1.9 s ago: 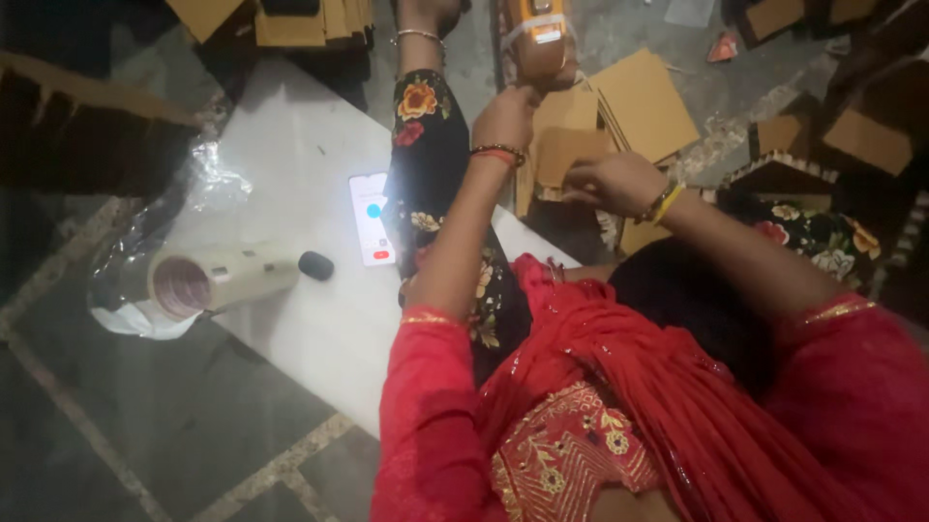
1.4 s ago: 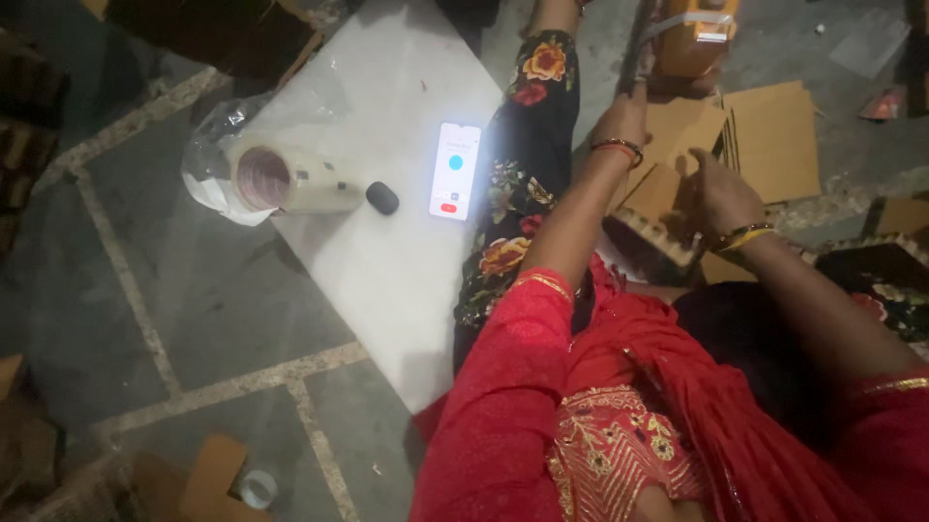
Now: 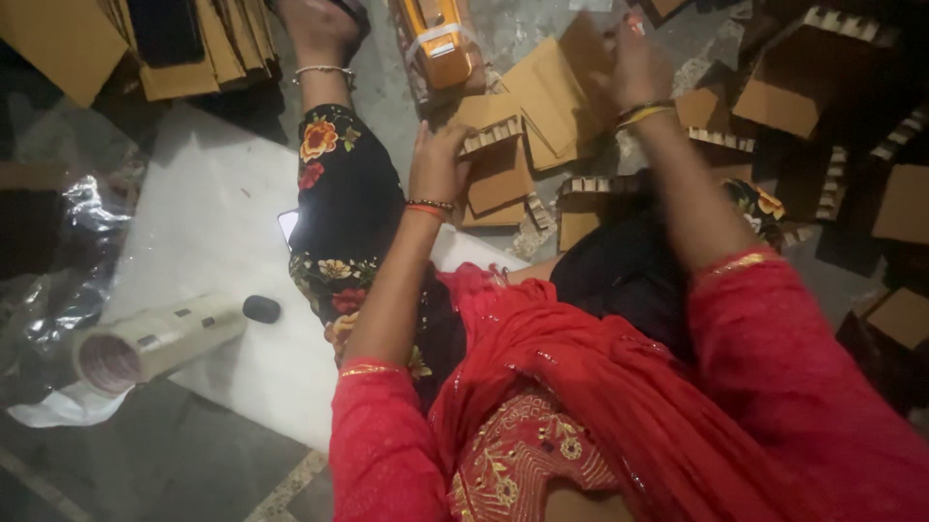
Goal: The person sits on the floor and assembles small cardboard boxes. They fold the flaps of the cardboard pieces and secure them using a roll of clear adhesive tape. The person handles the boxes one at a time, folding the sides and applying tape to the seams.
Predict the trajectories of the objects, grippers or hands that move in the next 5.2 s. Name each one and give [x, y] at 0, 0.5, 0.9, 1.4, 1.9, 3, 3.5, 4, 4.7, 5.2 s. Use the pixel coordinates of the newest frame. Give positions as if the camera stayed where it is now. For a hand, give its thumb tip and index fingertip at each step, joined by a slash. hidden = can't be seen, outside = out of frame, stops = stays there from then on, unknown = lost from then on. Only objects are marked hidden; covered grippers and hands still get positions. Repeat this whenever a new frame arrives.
folded honeycomb cardboard piece: [495, 162] [501, 148] [506, 144] [499, 138] [490, 132] [491, 130] [508, 130] [480, 135] [490, 127] [501, 120]
small flat cardboard sheet: [586, 61] [609, 72] stops
left hand: [465, 160]/[473, 132] [473, 162]/[481, 130] [474, 158]/[484, 125] [468, 154]/[478, 120] [451, 134]/[473, 99] [463, 116]/[468, 98] [469, 147]/[478, 131] [445, 173]/[415, 165] [470, 130]/[475, 98] [467, 128]/[479, 97]
right hand: [581, 82]/[607, 36] [513, 163]/[524, 110] [512, 148]/[517, 117] [506, 156]/[518, 115] [493, 66]/[496, 48] [477, 81]/[486, 85] [537, 97]/[522, 102] [502, 124]/[496, 90] [491, 67]/[497, 73] [508, 118]/[523, 92]

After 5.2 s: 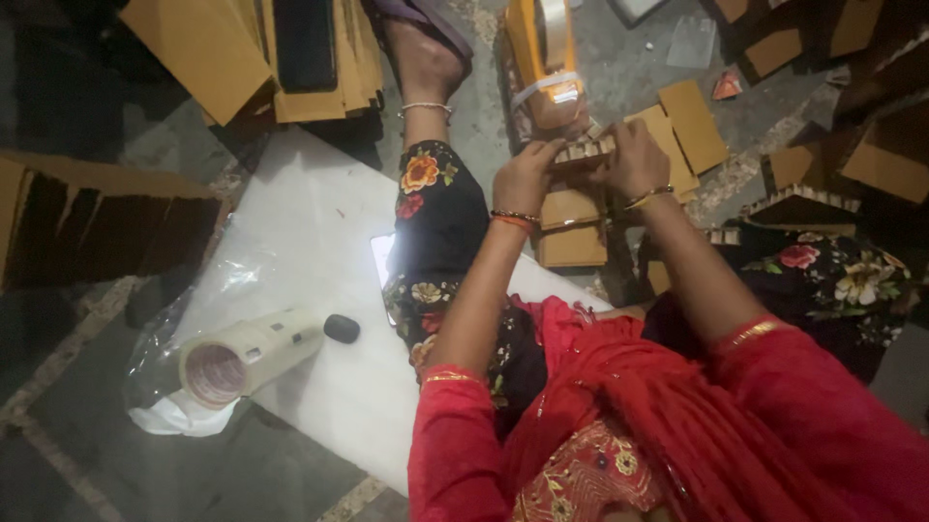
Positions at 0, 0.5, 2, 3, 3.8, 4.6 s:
folded honeycomb cardboard piece: [579, 167] [591, 183] [578, 172] [624, 212] hidden [771, 123]
left hand: [546, 172]/[562, 144] [565, 184]/[576, 168] [549, 175]/[554, 150] [582, 221]/[584, 185] [552, 207]/[549, 190] [516, 211]/[511, 198]
right hand: [585, 165]/[601, 143] [590, 157]/[593, 150] [591, 184]/[606, 166] [662, 224]/[656, 189] [851, 57]/[874, 32] [596, 263]/[581, 235]

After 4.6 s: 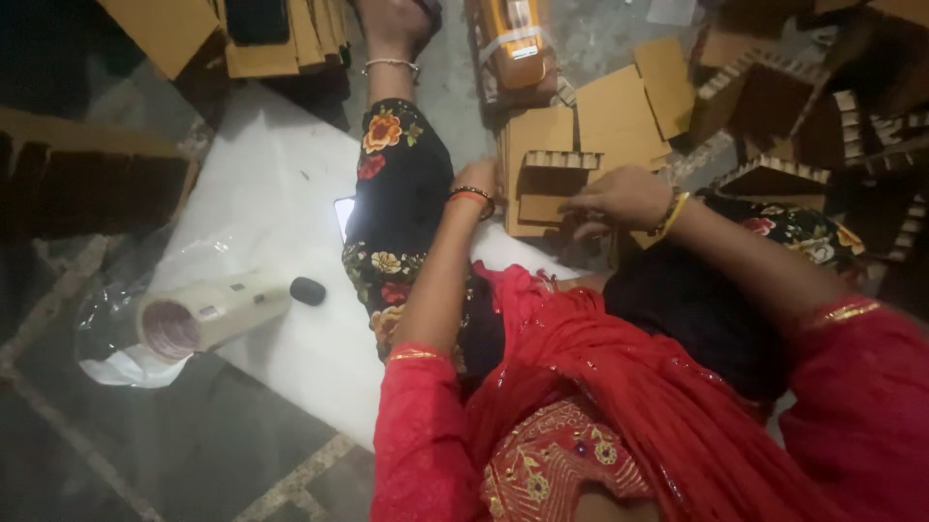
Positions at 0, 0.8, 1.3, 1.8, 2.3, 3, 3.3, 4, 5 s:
folded honeycomb cardboard piece: [556, 180] [554, 200] [546, 192] [551, 183] [548, 186] [543, 178] [552, 172] [567, 173] [555, 164]
flat brown cardboard sheet: [617, 120] [617, 120] [617, 120] [614, 133] [637, 136] hidden hidden hidden hidden
left hand: [502, 181]/[498, 167] [541, 125]/[539, 112] [531, 194]/[536, 166] [524, 173]/[533, 148] [518, 178]/[532, 156] [530, 182]/[536, 150] [517, 182]/[532, 154] [542, 201]/[537, 148] [553, 193]/[549, 173]
right hand: [579, 232]/[565, 203] [562, 186]/[545, 168] [541, 189]/[540, 144] [604, 165]/[610, 90] [644, 145]/[675, 88] [560, 180]/[557, 171] [579, 170]/[588, 121] [572, 188]/[576, 137] [565, 192]/[564, 156]

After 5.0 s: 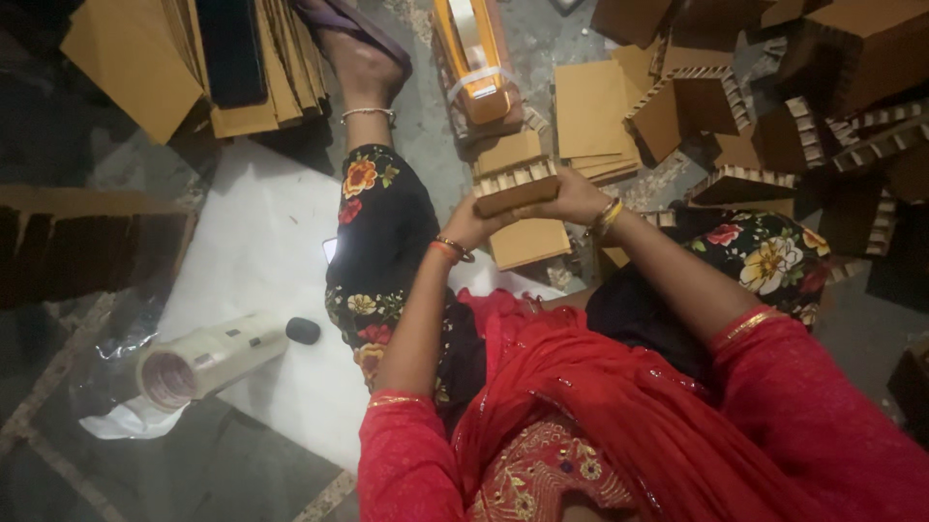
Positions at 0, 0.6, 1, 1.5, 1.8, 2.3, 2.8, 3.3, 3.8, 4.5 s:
folded honeycomb cardboard piece: [515, 188] [512, 176] [513, 169] [517, 158] [513, 167] [518, 165] [500, 168] [510, 165] [515, 163] [532, 165]
left hand: [516, 216]/[512, 197] [490, 188]/[489, 162] [486, 171]/[488, 143] [487, 162]/[496, 146] [485, 165]/[496, 145] [480, 184]/[483, 162] [476, 202]/[457, 182] [486, 175]/[490, 148] [489, 170]/[495, 143] [515, 198]/[528, 179]
right hand: [525, 215]/[523, 181] [525, 169]/[523, 140] [504, 108]/[505, 110] [534, 156]/[544, 134] [502, 123]/[511, 119] [548, 160]/[541, 144] [520, 168]/[504, 139] [485, 63]/[495, 68] [532, 169]/[545, 159] [537, 154]/[548, 146]

